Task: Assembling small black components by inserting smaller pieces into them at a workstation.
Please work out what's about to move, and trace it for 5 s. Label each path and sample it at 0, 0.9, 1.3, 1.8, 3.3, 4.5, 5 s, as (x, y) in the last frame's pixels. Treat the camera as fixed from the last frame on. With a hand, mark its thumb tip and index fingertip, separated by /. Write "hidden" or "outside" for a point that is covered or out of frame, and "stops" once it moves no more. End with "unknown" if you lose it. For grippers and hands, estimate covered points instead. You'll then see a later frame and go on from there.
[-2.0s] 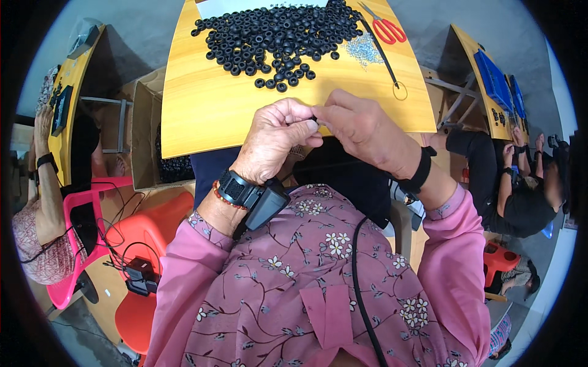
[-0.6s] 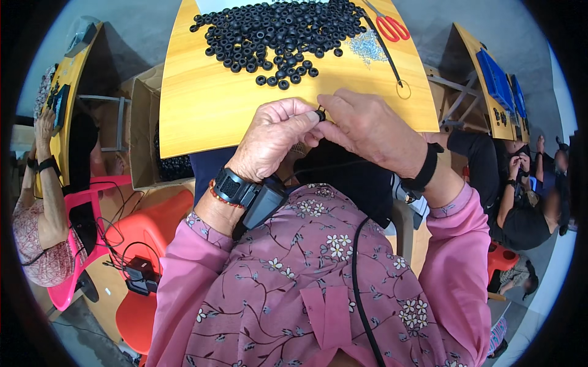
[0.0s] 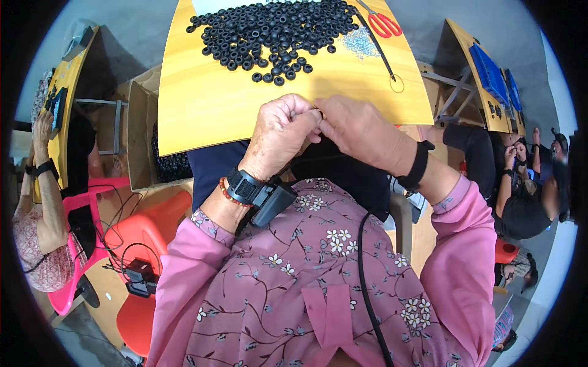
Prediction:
tiny silver metal pin: hidden hidden hidden hidden hidden (361, 63) (325, 89)
left hand: (316, 114)/(318, 119) (310, 107)/(317, 116) (321, 109)/(323, 114) (172, 72)/(169, 70) (305, 97)/(303, 88) (303, 101)/(305, 93) (307, 104)/(305, 92)
right hand: (324, 128)/(326, 116) (313, 121)/(325, 112) (324, 125)/(334, 118) (341, 91)/(347, 87) (319, 101)/(313, 92) (366, 65)/(370, 66) (334, 91)/(338, 83)

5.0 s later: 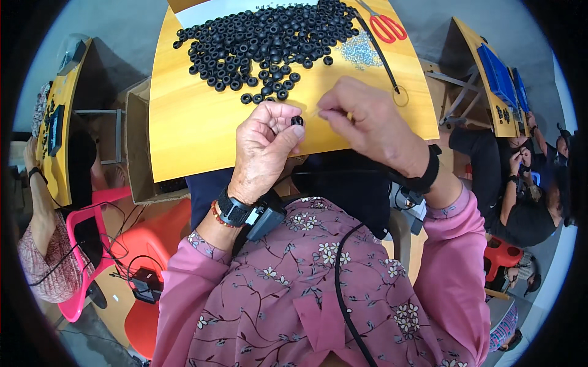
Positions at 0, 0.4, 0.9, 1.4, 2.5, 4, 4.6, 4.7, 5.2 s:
small black plastic insert: hidden hidden hidden hidden hidden (322, 75) (320, 95) (320, 99) (302, 115)
tiny silver metal pin: (319, 112) (300, 117) hidden hidden hidden hidden hidden hidden hidden
right hand: (330, 114)/(333, 105) (320, 130)/(313, 116) (318, 121)/(309, 116) (308, 124)/(298, 120) (315, 96)/(310, 93) (334, 74)/(317, 66) (329, 94)/(315, 84) (327, 100)/(315, 89) (310, 118)/(300, 108)

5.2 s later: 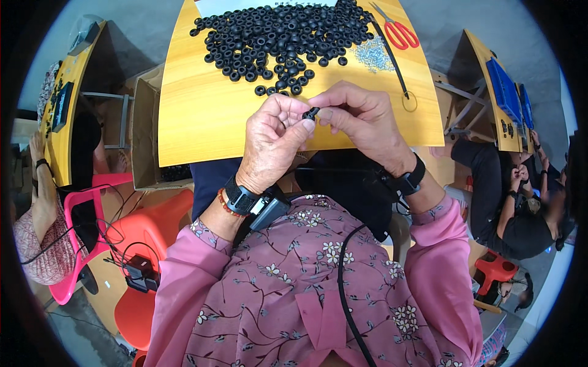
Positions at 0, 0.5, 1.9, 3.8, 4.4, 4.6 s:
black plastic ring piece: (308, 117) (309, 117) (313, 121) (312, 123) (314, 132) (314, 128)
small black plastic insert: (314, 111) (315, 113) (315, 119) (315, 121) (316, 125) (316, 127)
left hand: (310, 121)/(306, 111) (310, 121)/(308, 112) (311, 121)/(311, 119) (314, 128)/(309, 118) (315, 135)/(312, 128) (314, 131)/(312, 124)
right hand: (322, 115)/(314, 104) (324, 115)/(316, 107) (325, 121)/(315, 115) (326, 124)/(327, 120) (327, 133)/(319, 129) (329, 129)/(314, 121)

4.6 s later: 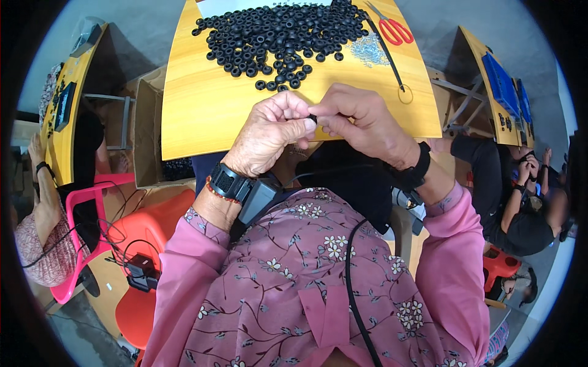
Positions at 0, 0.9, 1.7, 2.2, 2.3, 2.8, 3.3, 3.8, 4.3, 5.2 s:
black plastic ring piece: (312, 118) (311, 112) (312, 108) (312, 113) (311, 113) (308, 110) (307, 106) (309, 107) (301, 101) hidden
left hand: (312, 121)/(310, 115) (303, 111)/(314, 108) (308, 111)/(310, 113) (311, 114)/(313, 117) (312, 115)/(312, 118) (308, 113)/(310, 114) (307, 110)/(308, 112) (309, 109)/(312, 114) (297, 103)/(300, 101) (142, 120)/(135, 120)
right hand: (327, 120)/(312, 112) (306, 128)/(318, 112) (310, 130)/(324, 114) (312, 127)/(324, 116) (312, 128)/(324, 118) (311, 124)/(320, 114) (307, 119)/(313, 108) (312, 121)/(325, 114) (318, 124)/(328, 115) (301, 68)/(309, 65)

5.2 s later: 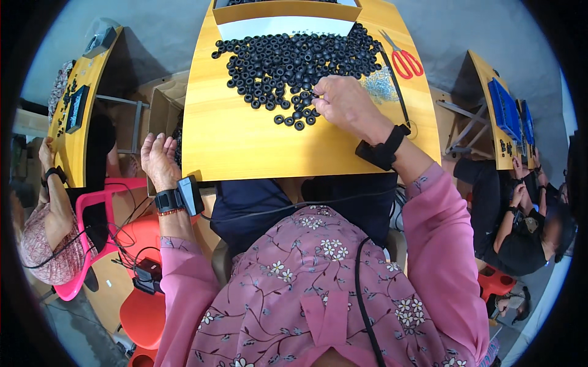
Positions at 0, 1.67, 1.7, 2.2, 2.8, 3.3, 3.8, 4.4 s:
tiny silver metal pin: hidden hidden hidden hidden hidden hidden (375, 120) (360, 131)
left hand: (158, 134)/(151, 132) (330, 146)/(330, 143) (330, 146)/(330, 143) (329, 148)/(330, 145) (331, 147)/(329, 144) (330, 148)/(330, 145) (329, 144)/(328, 142) (328, 142)/(330, 135)
right hand: (317, 102)/(325, 98) (383, 105)/(383, 104) (383, 105)/(383, 105) (390, 112)/(389, 108) (383, 113)/(384, 110) (389, 113)/(387, 108) (384, 123)/(382, 119) (366, 133)/(367, 131)

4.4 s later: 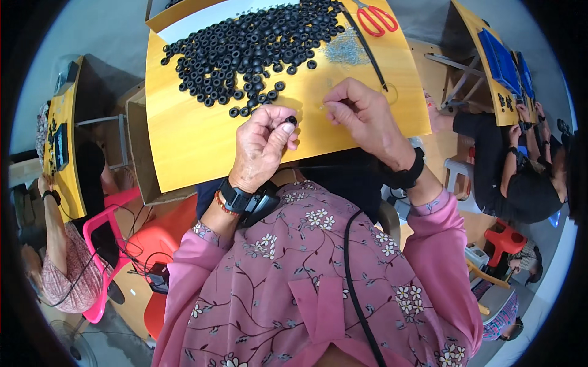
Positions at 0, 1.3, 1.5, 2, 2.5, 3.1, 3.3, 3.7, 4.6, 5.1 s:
small black plastic insert: hidden hidden hidden hidden hidden (291, 90) (299, 106) (294, 112) (293, 115) (288, 114)
right hand: (331, 108)/(333, 105) (302, 127)/(290, 119) (303, 127)/(293, 122) (276, 68)/(277, 65) (271, 76)/(275, 71) (296, 90)/(291, 85) (305, 108)/(299, 102) (300, 115)/(296, 110) (301, 118)/(294, 111) (296, 115)/(290, 109)

